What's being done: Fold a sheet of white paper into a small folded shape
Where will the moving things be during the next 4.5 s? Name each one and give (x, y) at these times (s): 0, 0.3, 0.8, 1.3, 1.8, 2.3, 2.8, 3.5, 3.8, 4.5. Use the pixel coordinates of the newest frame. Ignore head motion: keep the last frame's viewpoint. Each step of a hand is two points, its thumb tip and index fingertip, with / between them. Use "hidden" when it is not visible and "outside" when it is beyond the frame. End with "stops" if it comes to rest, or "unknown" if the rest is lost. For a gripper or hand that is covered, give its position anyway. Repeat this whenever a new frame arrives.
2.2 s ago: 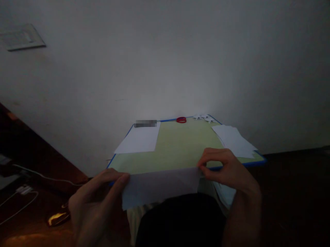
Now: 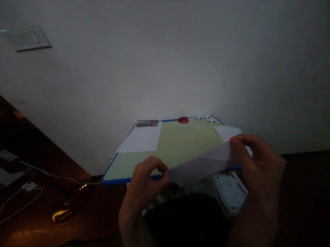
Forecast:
folded white paper sheet: (206, 165) (213, 150) (191, 158) (190, 182) (178, 175) (139, 175) (160, 167) (187, 170) (185, 170) (186, 154)
left hand: (164, 172)/(167, 177) (147, 160)/(148, 162) (158, 156)/(158, 159) (187, 168)/(188, 172) (162, 163)/(163, 169) (91, 177)/(86, 182) (132, 157)/(131, 157) (163, 174)/(165, 163) (175, 167)/(174, 175) (177, 156)/(175, 156)
right hand: (232, 140)/(231, 142) (254, 137)/(256, 139) (227, 138)/(229, 137) (191, 164)/(189, 166) (196, 166)/(195, 171) (216, 153)/(214, 157) (179, 157)/(196, 125) (198, 150)/(200, 141) (191, 151)/(193, 144) (184, 147)/(195, 125)

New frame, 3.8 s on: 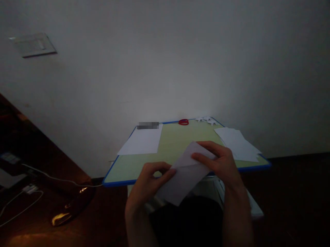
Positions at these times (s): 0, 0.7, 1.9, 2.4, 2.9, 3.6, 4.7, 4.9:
folded white paper sheet: (186, 173) (186, 156) (188, 159) (190, 159) (194, 161) (193, 159) (189, 161) (189, 162)
left hand: (176, 169)/(175, 177) (177, 159)/(176, 158) (170, 153)/(165, 144) (173, 152)/(167, 146) (179, 153)/(173, 147) (180, 149)/(177, 147) (167, 149)/(171, 150) (165, 149)/(170, 150)
right hand: (191, 154)/(193, 147) (184, 150)/(194, 128) (189, 157)/(185, 151) (209, 151)/(201, 136) (203, 147)/(203, 142) (202, 145)/(203, 139) stops

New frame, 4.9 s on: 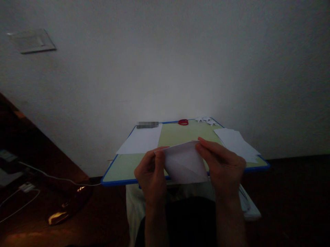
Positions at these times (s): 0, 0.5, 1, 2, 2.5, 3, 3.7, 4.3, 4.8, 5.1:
folded white paper sheet: (185, 163) (185, 163) (193, 161) (192, 167) (189, 165) (192, 165) (183, 155) (178, 159) (182, 153) (176, 155)
left hand: (161, 148)/(167, 150) (157, 150)/(166, 151) (158, 153)/(158, 149) (164, 156)/(161, 159) (161, 153)/(159, 157) (170, 155)/(171, 162) (172, 153)/(170, 165) (168, 148)/(170, 159) (174, 153)/(168, 147) (159, 148)/(161, 155)
right hand: (197, 146)/(198, 141) (195, 147)/(198, 142) (206, 143)/(209, 139) (203, 149)/(208, 146) (201, 149)/(205, 146) (205, 146)/(209, 142) (204, 145)/(205, 132) (196, 156)/(189, 160) (192, 149)/(193, 149) (189, 148)/(195, 134)

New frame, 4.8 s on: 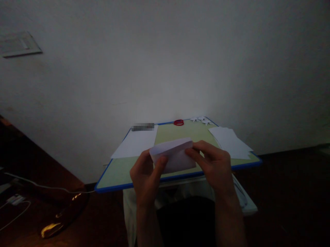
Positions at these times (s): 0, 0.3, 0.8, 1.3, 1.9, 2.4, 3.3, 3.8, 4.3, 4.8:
folded white paper sheet: (174, 156) (169, 158) (162, 162) (161, 164) (167, 168) (168, 166) (167, 164) (171, 160) (170, 163) (175, 175)
left hand: (166, 157)/(161, 150) (151, 152)/(154, 158) (136, 154)/(145, 163) (133, 157)/(140, 163) (140, 159)/(144, 162) (144, 154)/(146, 158) (142, 152)/(150, 160) (152, 152)/(156, 165) (159, 160)/(162, 162) (170, 164)/(169, 167)
right hand: (185, 150)/(185, 151) (181, 150)/(186, 136) (177, 153)/(177, 140) (176, 151)/(172, 141) (174, 155)/(176, 155) (182, 146)/(178, 151) (184, 145)/(180, 148) (189, 143)/(187, 145) (192, 144)/(197, 131) (175, 164)/(172, 163)

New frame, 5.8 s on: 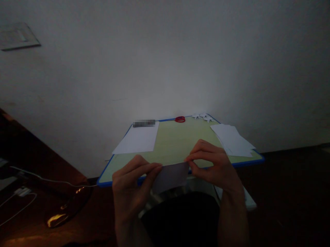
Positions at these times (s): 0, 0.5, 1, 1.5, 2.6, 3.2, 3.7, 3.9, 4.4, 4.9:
folded white paper sheet: (170, 177) (167, 171) (177, 164) (179, 170) (190, 165) (192, 163) (182, 165) (184, 169) (189, 157) (188, 162)
left hand: (160, 167)/(162, 168) (153, 161)/(154, 162) (161, 155)/(162, 156) (173, 159)/(176, 160) (163, 163)/(165, 169) (174, 158)/(172, 155) (177, 157)/(183, 154) (179, 161)/(181, 157) (171, 159)/(171, 159) (169, 159)/(170, 159)
right hand: (189, 159)/(185, 164) (205, 147)/(201, 150) (186, 148)/(186, 140) (177, 159)/(174, 158) (201, 147)/(200, 147) (207, 139)/(207, 140) (187, 155)/(181, 152) (193, 149)/(191, 150) (210, 141)/(213, 144) (203, 148)/(206, 136)

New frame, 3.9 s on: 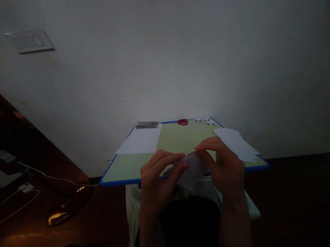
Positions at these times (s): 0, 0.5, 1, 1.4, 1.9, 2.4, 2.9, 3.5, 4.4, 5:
folded white paper sheet: (189, 170) (194, 158) (194, 163) (196, 168) (196, 170) (192, 174) (191, 183) (186, 175) (192, 168) (190, 173)
left hand: (185, 162)/(187, 158) (177, 160)/(177, 160) (175, 160)/(176, 160) (179, 163)/(182, 162) (180, 163)/(182, 163) (190, 165)/(192, 169) (187, 168)/(187, 175) (172, 166)/(173, 171) (173, 162)/(173, 166) (177, 166)/(178, 171)
right hand: (198, 150)/(196, 151) (215, 144)/(218, 147) (208, 150)/(212, 139) (199, 157)/(203, 158) (198, 157)/(203, 158) (192, 167)/(192, 166) (195, 168)/(198, 173) (204, 158)/(207, 162) (205, 150)/(206, 154) (194, 158)/(195, 161)

